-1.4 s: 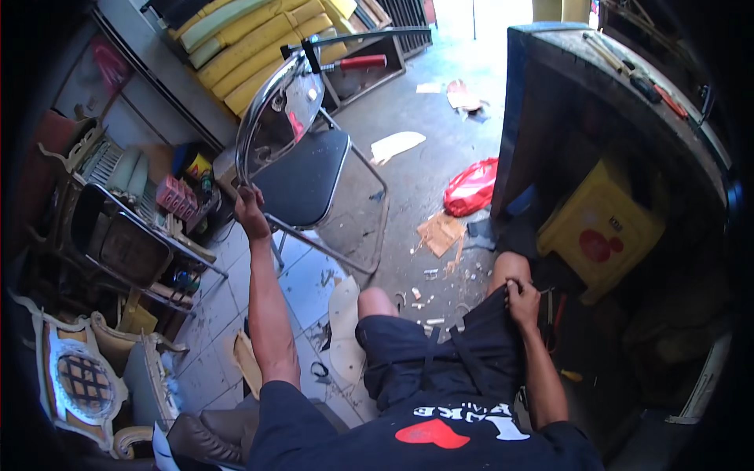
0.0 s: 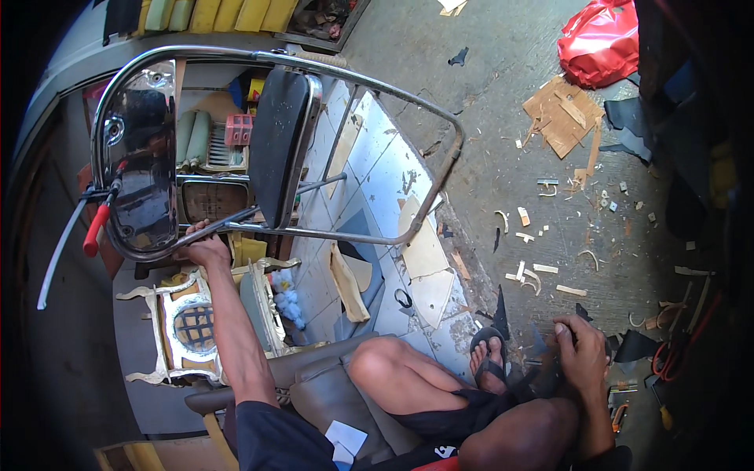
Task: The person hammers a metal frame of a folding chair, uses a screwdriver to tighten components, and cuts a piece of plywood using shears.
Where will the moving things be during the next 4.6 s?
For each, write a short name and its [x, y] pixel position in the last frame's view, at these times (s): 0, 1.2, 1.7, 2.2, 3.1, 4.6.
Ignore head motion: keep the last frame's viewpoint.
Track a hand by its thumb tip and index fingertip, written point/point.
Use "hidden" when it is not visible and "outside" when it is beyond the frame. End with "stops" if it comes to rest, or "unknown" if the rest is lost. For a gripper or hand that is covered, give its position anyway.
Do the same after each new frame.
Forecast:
chrome folding chair with black seat and clamped plywood backrest: [259, 153] [265, 154] [288, 145] [408, 178] [258, 149] [274, 134]
claw hammer with orange and black handle: [705, 328] [705, 328] [705, 328] [705, 328] [688, 243] [207, 194]
left hand: [171, 245]/[192, 230] [126, 339]/[172, 272] [137, 334]/[174, 267] [193, 380]/[218, 309] unknown
right hand: [563, 328]/[561, 321] [583, 313]/[580, 307] [580, 299]/[576, 293] [636, 374]/[639, 367] [669, 231]/[683, 201] [208, 125]/[184, 173]

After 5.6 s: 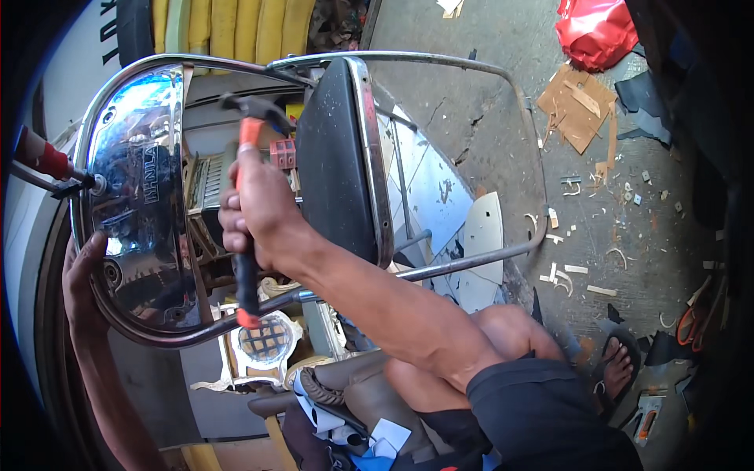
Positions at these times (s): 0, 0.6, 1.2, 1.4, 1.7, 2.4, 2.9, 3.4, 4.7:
chrome folding chair with black seat and clamped plywood backrest: [300, 177] [302, 180] [301, 177] [286, 183] [250, 187] [146, 294] [179, 281] [194, 280] [316, 138]
claw hammer with orange and black handle: [247, 194] [270, 271] [268, 259] [265, 267] [331, 232] hidden [66, 267] hidden [20, 255]
left hand: [96, 231]/[110, 212] [96, 229]/[109, 215] [100, 224]/[114, 205] [97, 236]/[110, 206] [99, 218]/[112, 190] [139, 287]/[107, 243] [144, 275]/[118, 236] [130, 307]/[131, 239] [191, 52]/[245, 14]
right hand: [227, 162]/[224, 197] [263, 230]/[252, 266] [260, 209]/[250, 249] [252, 223]/[248, 263] [335, 184]/[322, 215] unknown

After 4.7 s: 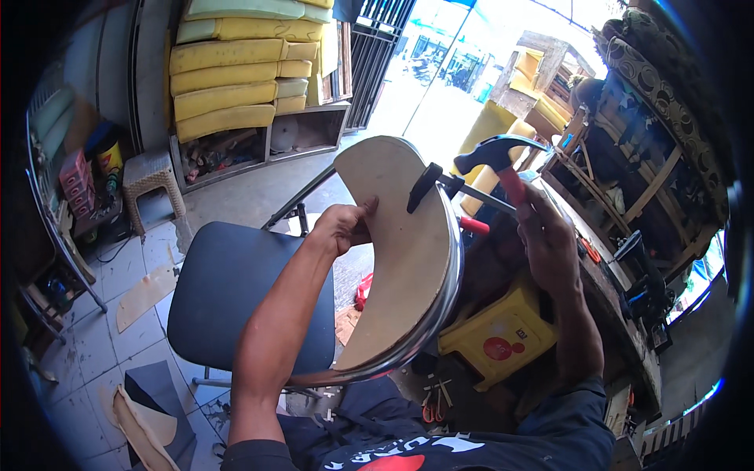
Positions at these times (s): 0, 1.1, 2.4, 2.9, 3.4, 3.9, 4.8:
claw hammer with orange and black handle: [518, 194] [504, 193] [504, 202] [495, 156] [457, 124] [466, 137] [549, 292]
left hand: [376, 195]/[379, 214] [376, 196]/[380, 218] [379, 197]/[384, 215] [374, 198]/[401, 208] [377, 198]/[402, 215] [379, 197]/[402, 215] [374, 195]/[392, 213]
right hand: [512, 218]/[506, 194] [522, 203]/[514, 183] [521, 214]/[513, 188] [510, 167]/[502, 145] [462, 137]/[448, 119] [453, 133]/[450, 127] [550, 305]/[537, 296]

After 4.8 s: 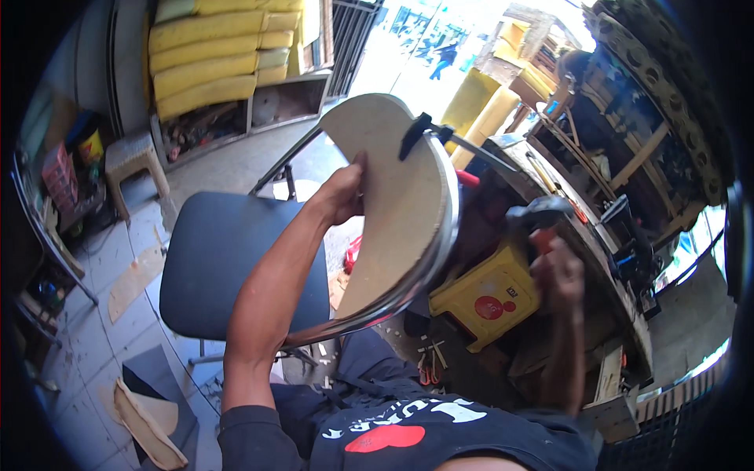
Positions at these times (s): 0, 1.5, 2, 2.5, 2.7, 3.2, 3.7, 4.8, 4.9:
chrome folding chair with black seat and clamped plywood backrest: [300, 241] [322, 246] [316, 260] [311, 272] [330, 252] [308, 268] [297, 275] [342, 280] [343, 280]
claw hammer with orange and black handle: [544, 241] [419, 341] stops
left hand: [365, 149]/[383, 168] [292, 278]/[225, 264] unknown
right hand: [546, 254]/[533, 246] [395, 382]/[397, 382] [413, 400]/[409, 399] [436, 345]/[435, 341] [428, 349]/[433, 343] [435, 348]/[441, 342] [431, 336]/[429, 328] [375, 321]/[372, 306] [375, 321]/[374, 307]

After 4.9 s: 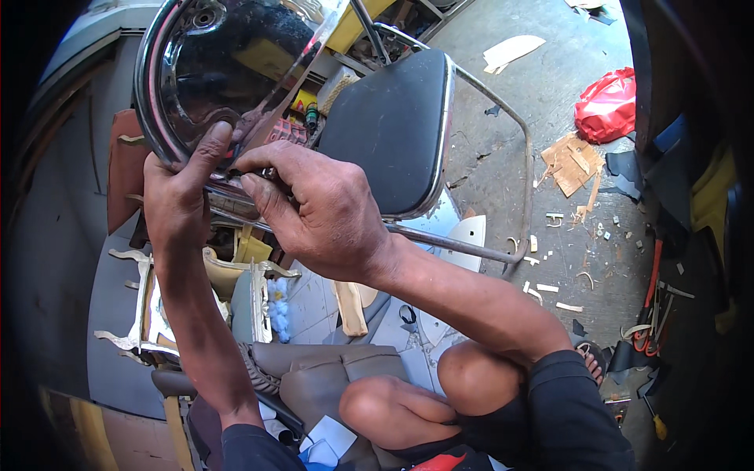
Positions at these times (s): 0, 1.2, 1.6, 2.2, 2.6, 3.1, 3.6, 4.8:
chrome folding chair with black seat and clamped plywood backrest: [348, 130] [349, 118] [338, 136] [324, 165] [321, 162] [317, 165] [327, 158] [316, 172]
black pencil: [257, 173] [251, 157] [416, 68] hidden hidden hidden [473, 188] [356, 56]
left hand: [221, 129]/[226, 117] [230, 123]/[233, 110] [209, 154]/[205, 137] [177, 254]/[182, 231] [176, 252]/[181, 224] [169, 256]/[175, 233] [177, 254]/[186, 231] [180, 263]/[188, 241]
right hand: [253, 188]/[254, 167] [263, 170]/[262, 159] [412, 62]/[406, 56] [338, 7]/[337, 10] outside/[313, 2] [310, 25]/[312, 30] [475, 179]/[470, 178] [363, 43]/[357, 54]

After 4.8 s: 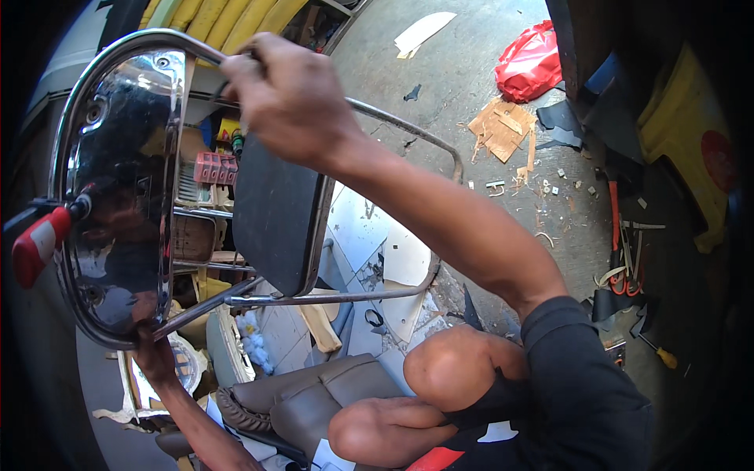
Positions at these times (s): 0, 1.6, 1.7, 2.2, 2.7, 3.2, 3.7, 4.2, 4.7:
chrome folding chair with black seat and clamped plywood backrest: [242, 200] [167, 291] [170, 290] [161, 289] [166, 297] [178, 298] [165, 307] [158, 312] [164, 301]
black pencil: [233, 78] [146, 297] [145, 300] [88, 260] [153, 315] [141, 327] [141, 315] [83, 271] [83, 269]
left hand: [136, 325]/[139, 301] [128, 280]/[125, 260] [129, 278]/[127, 258] [99, 300]/[119, 258] [119, 302]/[134, 286] [119, 297]/[132, 273] [117, 295]/[132, 280] [98, 314]/[102, 266] [99, 279]/[99, 244]
right hand: [236, 63]/[237, 74] [149, 303]/[151, 301] [148, 305]/[153, 304] [99, 266]/[87, 257] [175, 321]/[171, 322] [164, 331]/[164, 334] [162, 326]/[169, 326] [97, 280]/[89, 265] [101, 274]/[93, 264]

